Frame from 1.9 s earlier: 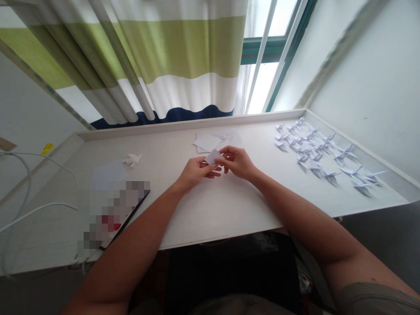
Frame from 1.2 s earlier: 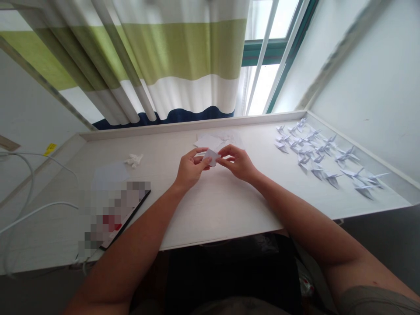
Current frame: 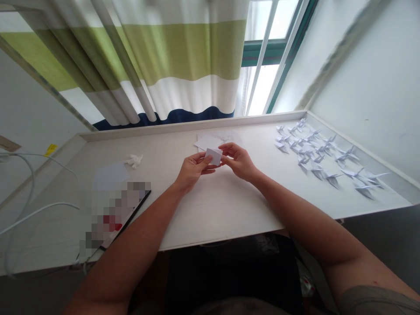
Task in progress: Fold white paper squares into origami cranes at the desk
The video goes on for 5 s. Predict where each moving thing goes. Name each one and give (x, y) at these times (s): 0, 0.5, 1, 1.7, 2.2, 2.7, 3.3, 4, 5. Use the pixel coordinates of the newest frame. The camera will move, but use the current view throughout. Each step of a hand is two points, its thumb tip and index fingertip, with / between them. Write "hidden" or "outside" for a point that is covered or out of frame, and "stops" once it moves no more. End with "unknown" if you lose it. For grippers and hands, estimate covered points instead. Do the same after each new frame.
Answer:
left hand: (215, 155)/(215, 154) (219, 157)/(221, 159) (219, 158)/(220, 160) (215, 153)/(215, 159) (217, 156)/(217, 161) (215, 154)/(215, 161) (212, 151)/(214, 164) (208, 150)/(208, 159) (213, 152)/(213, 160)
right hand: (217, 156)/(217, 153) (215, 160)/(219, 165) (214, 164)/(219, 165) (219, 163)/(217, 164) (218, 157)/(220, 165) (219, 156)/(218, 166) (214, 168)/(216, 171) (213, 166)/(221, 165) (215, 161)/(217, 162)

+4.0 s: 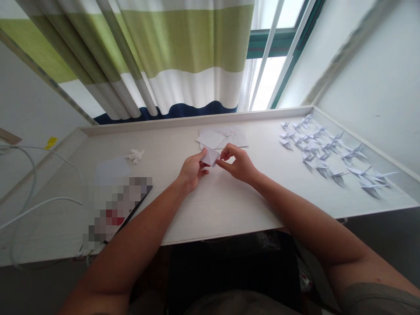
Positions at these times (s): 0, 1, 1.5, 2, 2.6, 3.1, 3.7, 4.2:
folded white origami paper: (211, 157) (213, 157) (211, 154) (208, 154) (220, 161) (223, 161) (226, 158) (225, 158)
left hand: (210, 145)/(210, 155) (215, 147)/(215, 156) (218, 150)/(215, 155) (214, 150)/(212, 153) (230, 164)/(223, 164) (229, 163)/(226, 167) (228, 170)/(228, 166) (228, 167)/(228, 164)
right hand: (216, 162)/(223, 161) (217, 156)/(219, 158) (214, 157)/(218, 154) (220, 153)/(221, 150) (217, 155)/(221, 158) (220, 153)/(220, 154) (222, 148)/(226, 151) (222, 146)/(226, 152)

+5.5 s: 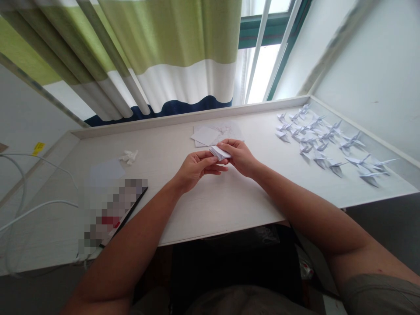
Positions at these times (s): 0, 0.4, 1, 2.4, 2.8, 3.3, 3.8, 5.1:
left hand: (221, 157)/(223, 158) (222, 158)/(225, 159) (219, 162)/(224, 162) (220, 154)/(218, 158) (218, 153)/(215, 154) (216, 151)/(215, 153) (217, 150)/(215, 154) (219, 158)/(218, 155)
right hand: (215, 144)/(219, 151) (213, 147)/(217, 154) (216, 146)/(221, 152) (216, 149)/(217, 157) (215, 148)/(215, 160) (221, 139)/(219, 153) (218, 144)/(220, 157) (233, 132)/(223, 146)

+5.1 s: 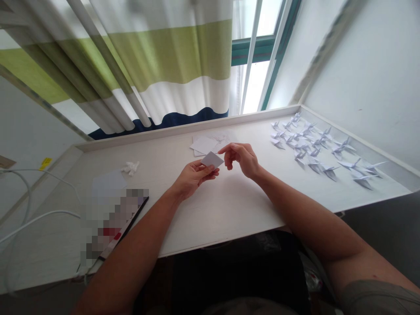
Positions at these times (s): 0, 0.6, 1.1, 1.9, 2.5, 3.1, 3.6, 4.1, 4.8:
folded white origami paper: (212, 160) (210, 158) (212, 172) (218, 163) (219, 166) (220, 155) (219, 153) (217, 156) (217, 158)
left hand: (216, 166)/(216, 164) (215, 165)/(216, 164) (216, 181)/(217, 183) (215, 163)/(211, 161) (218, 163)/(212, 167) (219, 166)/(215, 164) (218, 164)/(213, 162) stops
right hand: (229, 142)/(220, 155) (215, 167)/(214, 166) (214, 165)/(212, 164) (217, 155)/(221, 158) (213, 157)/(217, 163) (220, 145)/(222, 152) (219, 146)/(223, 150) (214, 153)/(219, 149) (213, 156)/(211, 154)

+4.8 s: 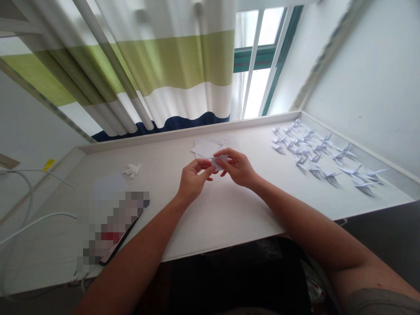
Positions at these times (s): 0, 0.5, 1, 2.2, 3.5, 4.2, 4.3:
folded white origami paper: (219, 163) (218, 164) (222, 164) (215, 167) (214, 166) (213, 178) (212, 178)
left hand: (218, 167)/(212, 165) (220, 168)/(220, 171) (223, 170)/(222, 176) (213, 161)/(216, 166) (214, 163)/(213, 171) (209, 178)/(208, 177) (208, 178)/(210, 174)
right hand: (215, 160)/(213, 159) (214, 161)/(214, 161) (213, 166)/(211, 167) (226, 147)/(208, 159) (214, 161)/(215, 156) (218, 184)/(214, 184) (218, 183)/(214, 183)

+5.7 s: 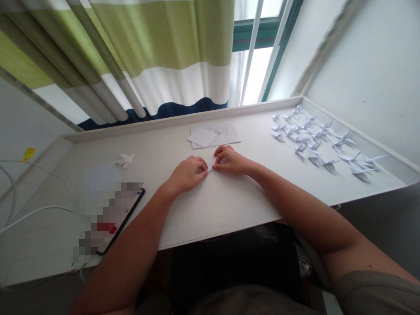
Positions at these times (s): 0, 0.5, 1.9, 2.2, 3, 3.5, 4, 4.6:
folded white origami paper: (211, 169) (212, 168) (211, 167) (211, 165) (210, 161) (209, 158) (210, 157) (214, 167)
left hand: (206, 172)/(207, 177) (207, 172)/(207, 174) (210, 172)/(211, 162) (215, 172)/(210, 162) (219, 164)/(211, 165) (219, 166)/(216, 168) (218, 163)/(218, 161) (219, 171)/(213, 176)
right hand: (212, 168)/(218, 170) (212, 168)/(219, 169) (219, 152)/(219, 157) (214, 167)/(215, 167) (212, 159)/(213, 168) (212, 156)/(214, 163) (213, 156)/(221, 164) (211, 162)/(207, 160)

